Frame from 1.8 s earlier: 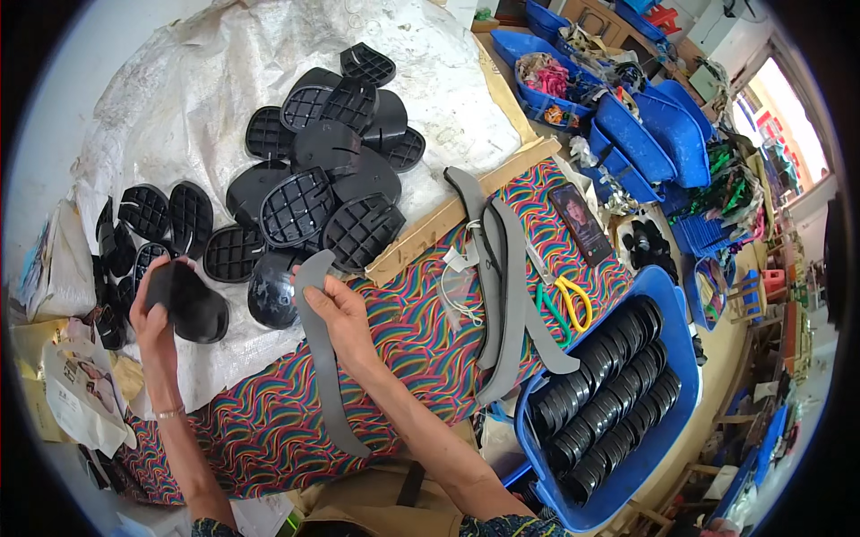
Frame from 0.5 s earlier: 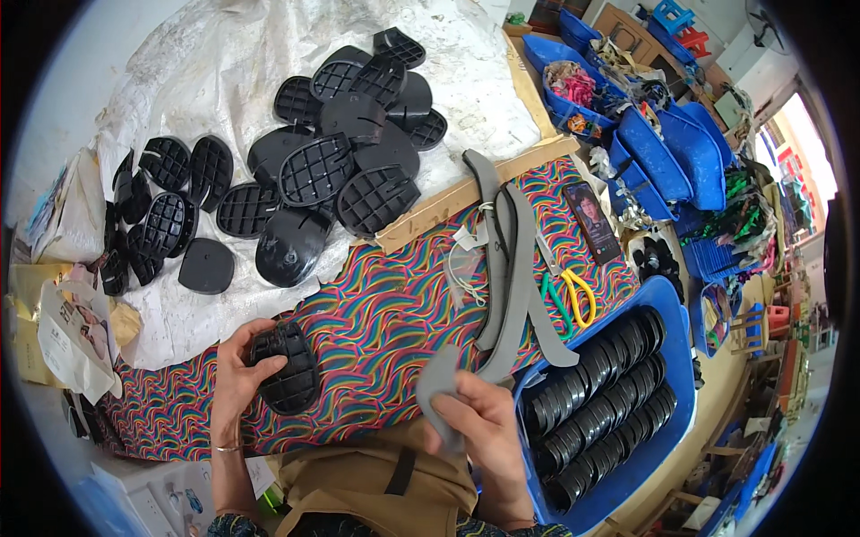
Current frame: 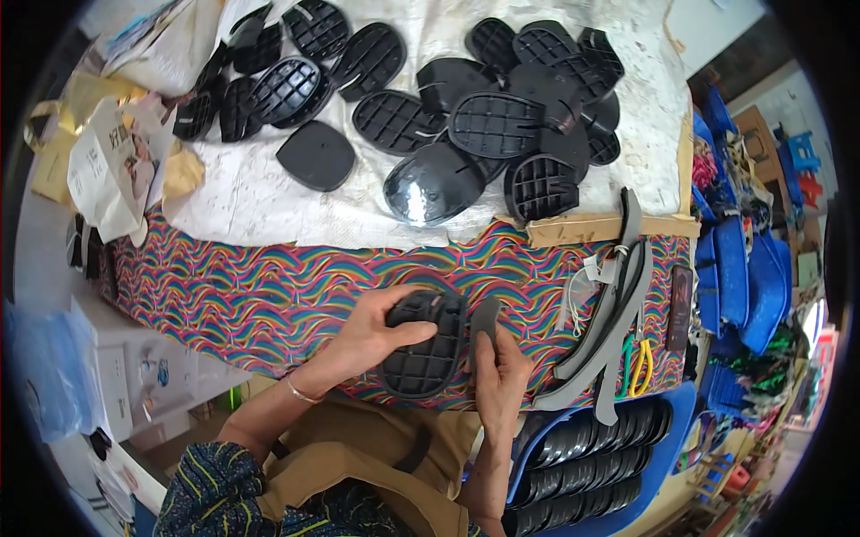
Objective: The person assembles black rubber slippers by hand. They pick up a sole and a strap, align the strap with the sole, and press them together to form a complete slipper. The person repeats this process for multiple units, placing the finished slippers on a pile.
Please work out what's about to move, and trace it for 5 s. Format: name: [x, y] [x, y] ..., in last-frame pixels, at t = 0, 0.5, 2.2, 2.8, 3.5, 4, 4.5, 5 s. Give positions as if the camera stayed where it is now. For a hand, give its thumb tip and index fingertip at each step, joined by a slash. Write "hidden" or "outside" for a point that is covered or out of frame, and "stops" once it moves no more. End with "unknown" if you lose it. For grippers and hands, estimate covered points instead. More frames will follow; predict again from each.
black plastic heel sole piece: [425, 344] [447, 350] [471, 340] [486, 385] [447, 397] [460, 421] [434, 414] [434, 401]
curved grey and black strip: [482, 336] [493, 333] [509, 340] [523, 357] [453, 387] [496, 421] [476, 412] [476, 377]
left hand: [434, 330]/[440, 301] [454, 330]/[461, 307] [476, 318]/[484, 291] [457, 397]/[468, 346] [442, 410]/[487, 365] [415, 424]/[482, 385] [437, 417]/[477, 395] [444, 388]/[463, 353]
right hand: [482, 337]/[481, 320] [489, 336]/[491, 310] [490, 387]/[481, 369] [516, 398]/[523, 374] [484, 424]/[498, 385] [538, 423]/[537, 420] [515, 427]/[522, 414] [499, 417]/[502, 407]

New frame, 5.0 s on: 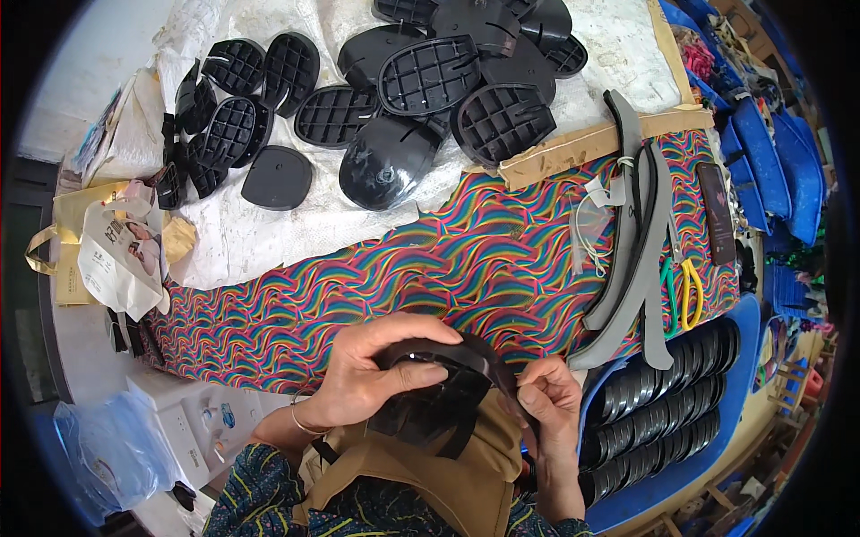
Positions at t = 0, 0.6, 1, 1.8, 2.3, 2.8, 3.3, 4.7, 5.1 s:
black plastic heel sole piece: [430, 392] [468, 359] [488, 343] [478, 333] [517, 329] [521, 346] [469, 328] [510, 354] [560, 332]
curved grey and black strip: [481, 354] [501, 299] [522, 278] [513, 268] [534, 287] [531, 328] [482, 259] [529, 286] [588, 271]
left hand: [440, 376]/[452, 334] [478, 332]/[484, 288] [492, 317]/[502, 272] [482, 308]/[486, 261] [493, 324]/[502, 289] [487, 368]/[524, 351] [453, 302]/[423, 255] [476, 352]/[500, 259] [469, 307]/[510, 273]
right hand: [523, 392]/[526, 380] [521, 351]/[519, 341] [521, 364]/[526, 329] [517, 362]/[517, 335] [504, 375]/[516, 335] [501, 383]/[515, 340] [526, 351]/[513, 298] [561, 327]/[550, 301] [614, 331]/[610, 301]

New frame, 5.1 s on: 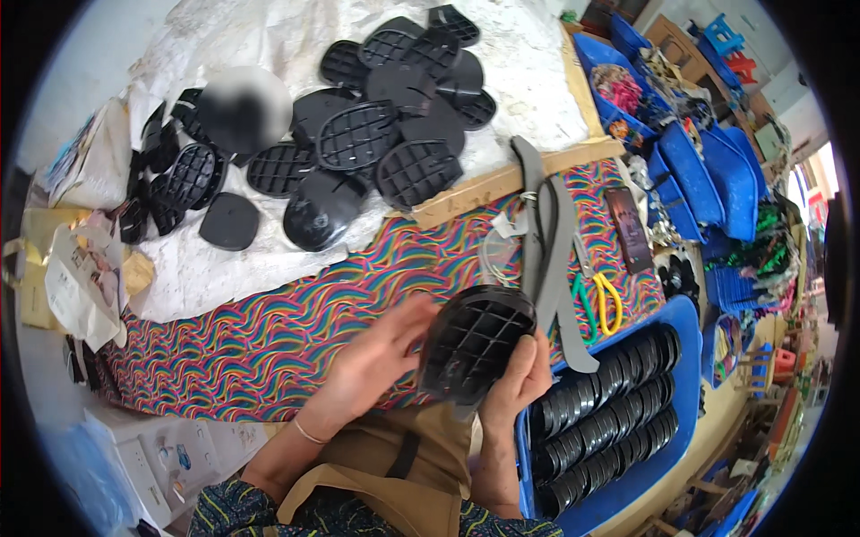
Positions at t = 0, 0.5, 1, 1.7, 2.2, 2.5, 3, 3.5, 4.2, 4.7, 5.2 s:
black plastic heel sole piece: [476, 345] [460, 344] [450, 355] [448, 362] [396, 367] [395, 389] [389, 383] [397, 369] [416, 364] [413, 362] [421, 331]
curved grey and black strip: [494, 290] [475, 291] [466, 304] [458, 312] [408, 320] [398, 349] [393, 339] [405, 323] [418, 328] [417, 314] [422, 328]
left hand: [389, 323]/[426, 298] [425, 342]/[430, 313] [424, 323]/[433, 300] [435, 335]/[437, 304] [400, 368]/[407, 290] [398, 392]/[419, 315] [391, 378]/[408, 305] [402, 364]/[396, 298] [417, 359]/[404, 303] [419, 359]/[409, 304] [391, 345]/[418, 321]
right hand: [525, 338]/[519, 314] [510, 335]/[500, 316] [499, 346]/[489, 324] [490, 346]/[479, 327] [465, 365]/[450, 339] [418, 354]/[412, 345] [431, 355]/[425, 337] [442, 352]/[438, 319] [434, 336]/[441, 313] [457, 339]/[452, 313] [445, 342]/[448, 315]

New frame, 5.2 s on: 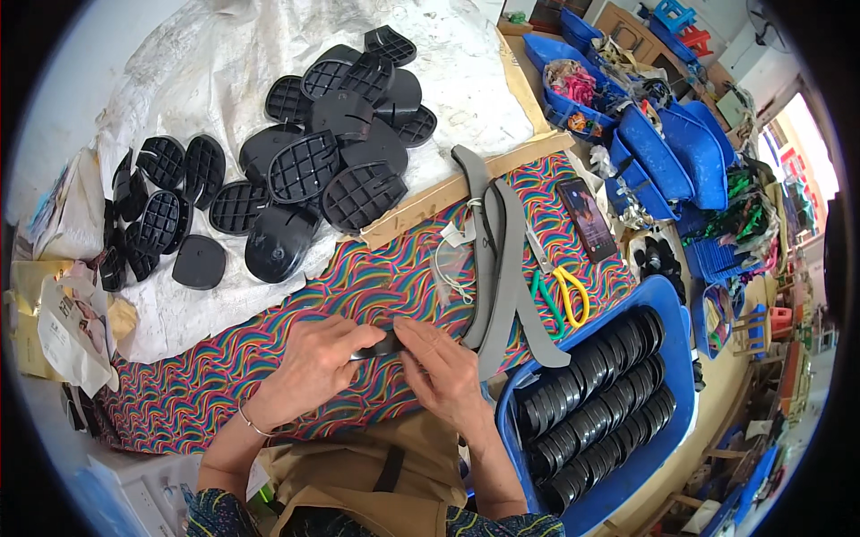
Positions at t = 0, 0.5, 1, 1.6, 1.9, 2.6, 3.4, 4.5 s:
black plastic heel sole piece: [380, 346] [377, 360] [359, 363] [365, 359] [358, 350] [361, 352] [357, 344] [353, 342]
curved grey and black strip: [382, 344] [377, 358] [359, 363] [364, 357] [359, 342] [364, 344] [360, 337] [355, 336]
left hand: [355, 363]/[375, 338] [365, 365]/[384, 327] [358, 367]/[361, 305] [378, 370]/[366, 296] [354, 353]/[348, 312] [355, 350]/[351, 327] [343, 339]/[320, 298] [346, 341]/[338, 321]
right hand: [407, 355]/[403, 328] [400, 368]/[406, 345] [368, 379]/[357, 350] [377, 373]/[370, 342] [381, 354]/[381, 336] [375, 361]/[380, 336] [373, 359]/[378, 334] [361, 356]/[369, 330]

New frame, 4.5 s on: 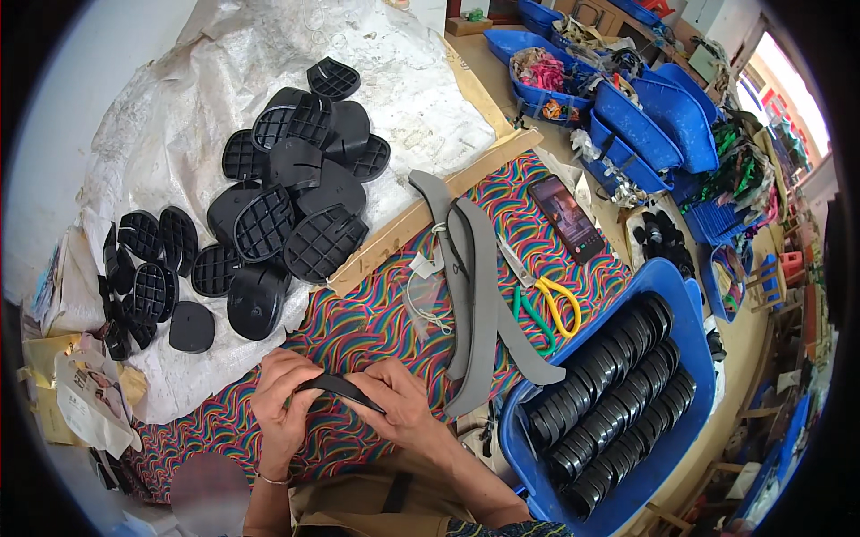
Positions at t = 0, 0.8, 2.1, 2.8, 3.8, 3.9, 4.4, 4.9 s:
black plastic heel sole piece: [336, 389] [337, 391] [347, 389] [342, 381] [364, 371] [361, 371] [363, 367] [369, 369]
curved grey and black strip: [337, 384] [338, 385] [348, 387] [344, 377] [363, 369] [360, 368] [362, 365] [369, 367]
left hand: [329, 390]/[317, 372] [328, 392]/[321, 372] [324, 391]/[332, 371] [306, 385]/[321, 352] [346, 391]/[346, 341] [349, 391]/[348, 338] [347, 382]/[353, 339] [353, 390]/[355, 347]
right hand: [348, 401]/[349, 376] [346, 400]/[350, 377] [347, 398]/[350, 373] [346, 388]/[352, 365] [382, 383]/[373, 358] [378, 383]/[368, 359] [381, 374]/[377, 359] [393, 377]/[386, 359]

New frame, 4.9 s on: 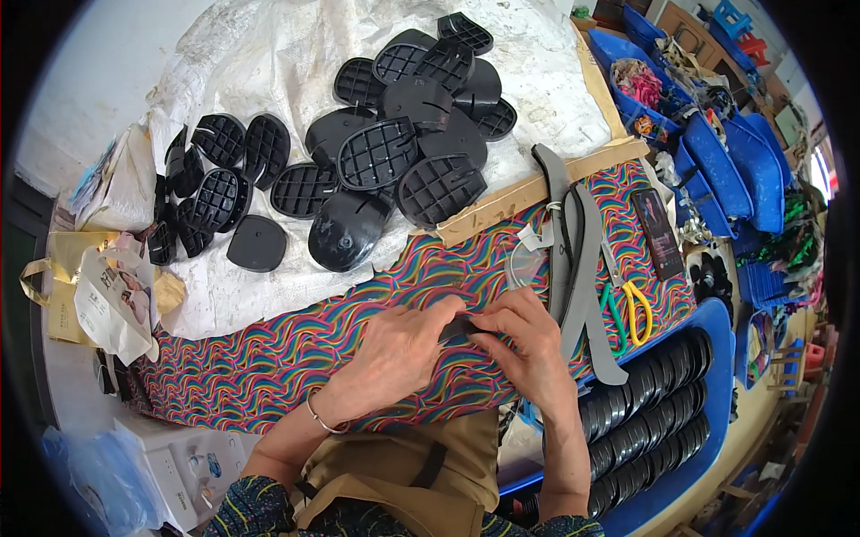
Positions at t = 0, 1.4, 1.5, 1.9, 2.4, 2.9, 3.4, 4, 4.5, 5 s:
black plastic heel sole piece: [460, 328] [451, 335] [439, 337] [437, 337] [437, 334] [450, 364] [470, 330] [465, 330] [466, 341] [463, 352]
curved grey and black strip: [460, 325] [449, 331] [437, 335] [437, 333] [437, 328] [451, 370] [466, 269] [476, 273] [471, 291] [460, 306]
left hand: [432, 346]/[454, 302] [443, 338]/[445, 324] [436, 341]/[438, 326] [438, 344]/[442, 320] [438, 339]/[441, 319] [430, 371]/[434, 357] [403, 329]/[404, 272] [410, 320]/[434, 335] [422, 319]/[436, 330] [421, 311]/[434, 331]
right hand: [480, 341]/[482, 321] [455, 330]/[473, 320] [443, 329]/[454, 321] [465, 327]/[459, 317] [473, 350]/[482, 343] [508, 366]/[475, 378] [521, 342]/[494, 326] [502, 357]/[489, 340] [509, 363]/[493, 341] [516, 357]/[493, 343]

